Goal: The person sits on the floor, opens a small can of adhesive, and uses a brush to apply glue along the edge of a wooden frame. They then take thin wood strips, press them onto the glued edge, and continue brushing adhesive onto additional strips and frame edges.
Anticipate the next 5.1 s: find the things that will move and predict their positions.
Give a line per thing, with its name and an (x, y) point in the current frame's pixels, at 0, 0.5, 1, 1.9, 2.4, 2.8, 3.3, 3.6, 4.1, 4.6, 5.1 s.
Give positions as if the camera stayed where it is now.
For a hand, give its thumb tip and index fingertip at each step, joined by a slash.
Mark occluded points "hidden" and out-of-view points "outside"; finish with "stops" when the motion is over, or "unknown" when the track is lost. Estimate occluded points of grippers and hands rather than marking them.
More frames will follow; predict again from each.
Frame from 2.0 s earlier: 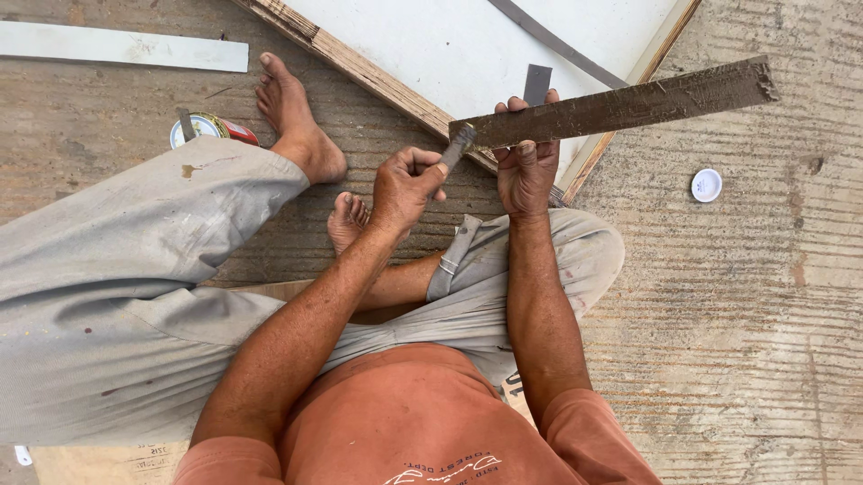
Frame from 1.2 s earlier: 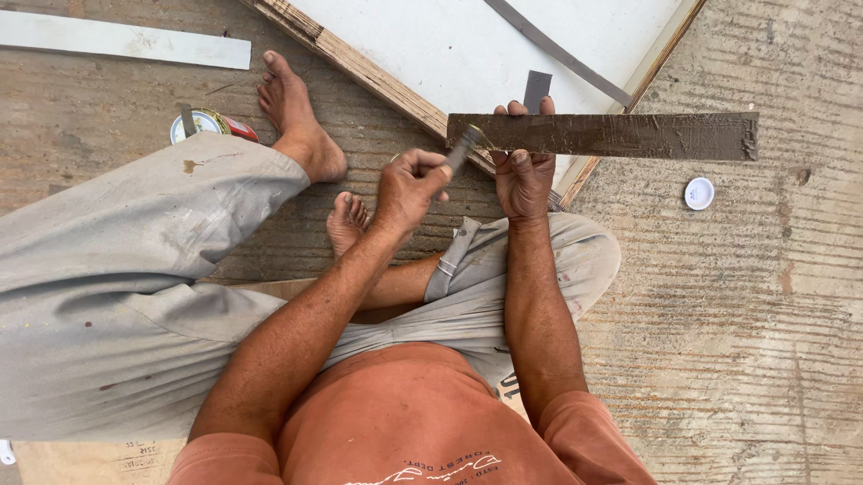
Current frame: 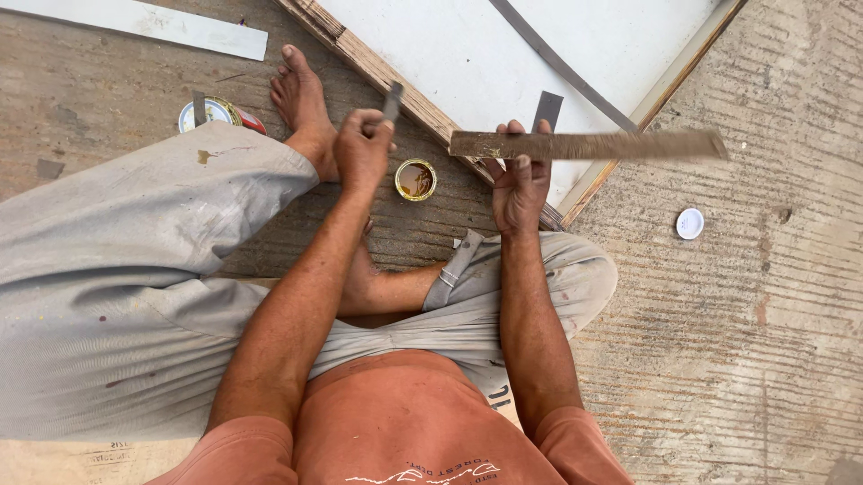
wide dark gray-brown laminate strip: (588, 145) (477, 59) (436, 31) (442, 54) stops
small flat gray glue spreader: (391, 105) (350, 70) (352, 81) (408, 154) (406, 175) (413, 177) (417, 182) (414, 179) (407, 168) (393, 158) (387, 110)
small open can of adhesive: (415, 179) (415, 179) (415, 179) (415, 179) (415, 179) (415, 179) (420, 184) (418, 183) (415, 171) (412, 166) (459, 133)
left hand: (388, 125)/(381, 119) (348, 99)/(340, 86) (346, 105)/(317, 91) (395, 150)/(392, 141) (398, 153)/(408, 151) (405, 167)/(408, 162) (410, 175)/(410, 170) (416, 180)/(411, 174) (404, 155)/(399, 153) (380, 143)/(378, 139) (366, 96)/(361, 94)
right hand: (521, 159)/(540, 126) (463, 52)/(455, 37) (404, 15)/(396, 22) (457, 217)/(470, 191) (425, 218)/(440, 174) (421, 206)/(438, 181) (422, 205)/(437, 173) (424, 204)/(440, 176) (409, 211)/(444, 152) (388, 187)/(437, 111) (427, 144)/(511, 92)

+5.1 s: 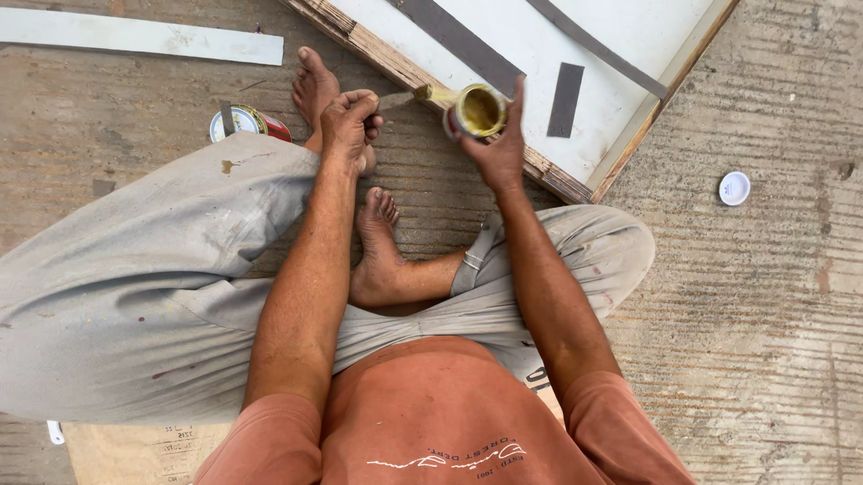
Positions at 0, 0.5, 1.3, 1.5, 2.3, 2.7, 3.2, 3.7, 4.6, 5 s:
small flat gray glue spreader: (402, 98) (369, 70) (393, 80) (412, 97) (363, 57) (362, 62) (383, 67) (347, 40) (355, 45) (342, 57)
small open can of adhesive: (477, 113) (489, 99) (436, 155) stops
left hand: (380, 86)/(375, 85) (362, 62)/(334, 56) (392, 96)/(392, 86) (407, 113)/(413, 108) (364, 68)/(353, 66) (360, 66)/(347, 67) (376, 70)/(371, 79) (341, 48)/(337, 58) (350, 55)/(350, 65) (337, 67)/(334, 74)
right hand: (446, 128)/(529, 63) (464, 122)/(539, 56) (429, 184)/(438, 106) (429, 192)/(435, 114) (463, 177)/(486, 132) (453, 166)/(469, 125) (448, 167)/(461, 127) (447, 168)/(459, 130) (443, 169)/(454, 132) (443, 170)/(452, 131)

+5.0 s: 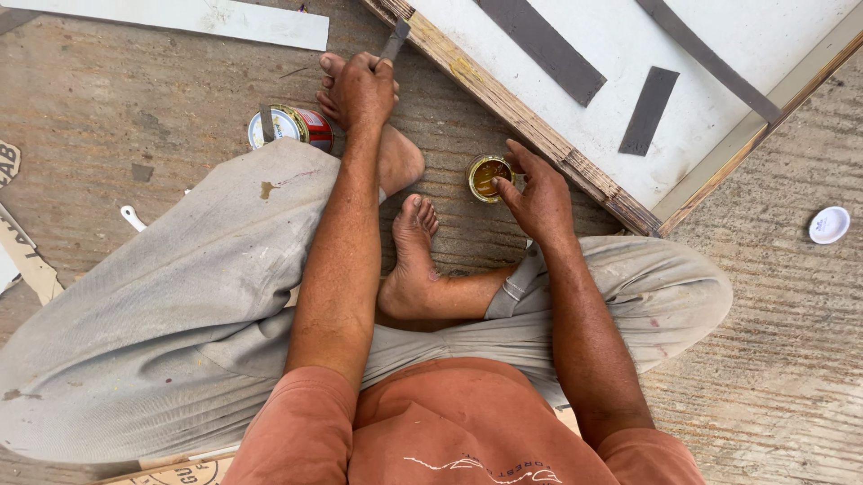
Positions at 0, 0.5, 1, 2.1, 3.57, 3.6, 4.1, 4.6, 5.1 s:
small flat gray glue spreader: (394, 43) (399, 50) (386, 45) (416, 39) (424, 51) (431, 56) (434, 48) (410, 34) (459, 76)
left hand: (387, 56)/(383, 61) (391, 66)/(395, 79) (382, 55)/(387, 63) (406, 42)/(398, 51) (427, 60)/(427, 71) (430, 63)/(430, 72) (431, 52)/(429, 68) (406, 45)/(404, 52) (451, 79)/(447, 86)

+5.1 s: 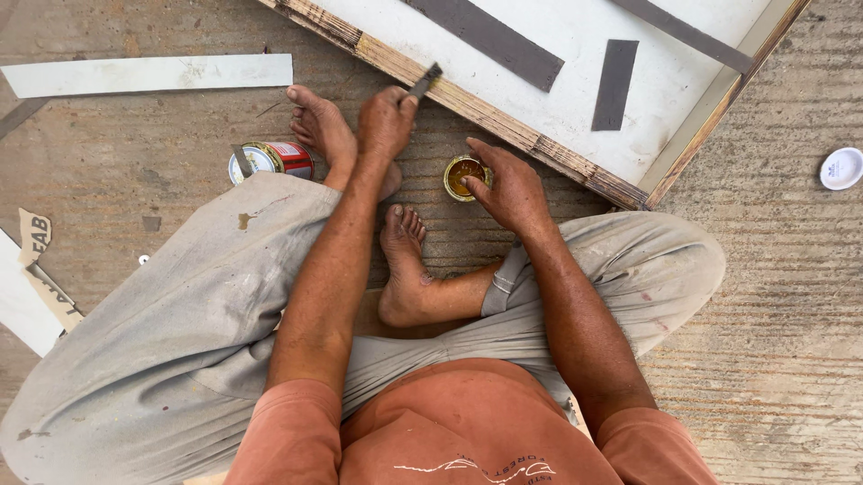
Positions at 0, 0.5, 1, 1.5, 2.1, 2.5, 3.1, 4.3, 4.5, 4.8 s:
small flat gray glue spreader: (423, 84) (414, 90) (434, 94) (430, 85) (445, 104) (479, 115) (441, 93) (444, 101) (454, 108) (478, 122)
left hand: (416, 89)/(414, 96) (410, 98)/(411, 107) (424, 104)/(418, 110) (418, 94)/(417, 102) (442, 108)/(439, 128) (470, 119)/(461, 135) (413, 105)/(417, 88) (438, 117)/(432, 109) (446, 124)/(442, 115) (463, 136)/(462, 127)
right hand: (463, 184)/(471, 141) (479, 175)/(488, 141) (482, 167)/(494, 133) (488, 164)/(501, 130) (506, 150)/(521, 120) (529, 139)/(546, 112) (517, 142)/(532, 115) (514, 143)/(528, 116) (518, 142)/(533, 115) (520, 141)/(536, 115)

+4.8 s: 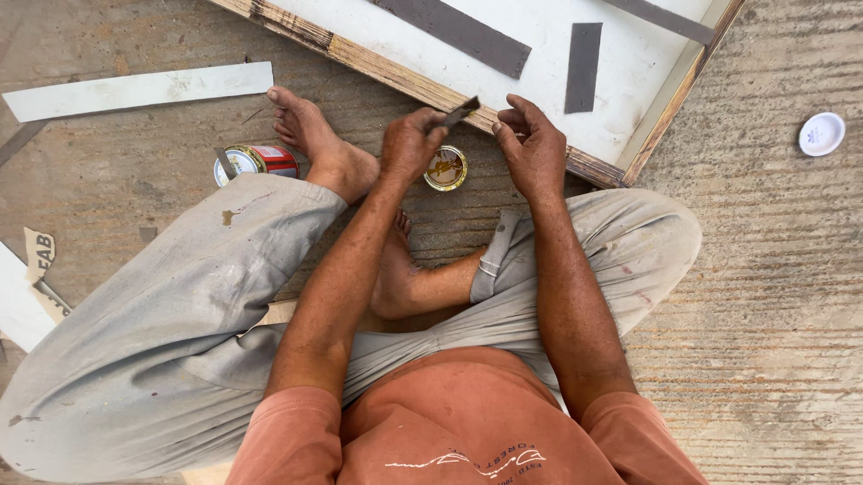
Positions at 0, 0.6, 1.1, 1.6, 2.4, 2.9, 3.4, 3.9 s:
small flat gray glue spreader: (457, 115) (446, 111) (400, 94) (441, 102) (466, 111) (428, 91) (372, 62) hidden
left hand: (443, 129)/(442, 120) (433, 123)/(435, 124) (396, 108)/(390, 102) (432, 121)/(428, 117) (451, 124)/(449, 116) outside (357, 110)/(350, 88) (433, 173)/(437, 172)
right hand: (496, 128)/(510, 102) (505, 127)/(519, 101) (467, 184)/(475, 152) (471, 200)/(480, 182) (487, 198)/(494, 185) (494, 202)/(500, 179) (501, 210)/(505, 182) (475, 212)/(493, 165)

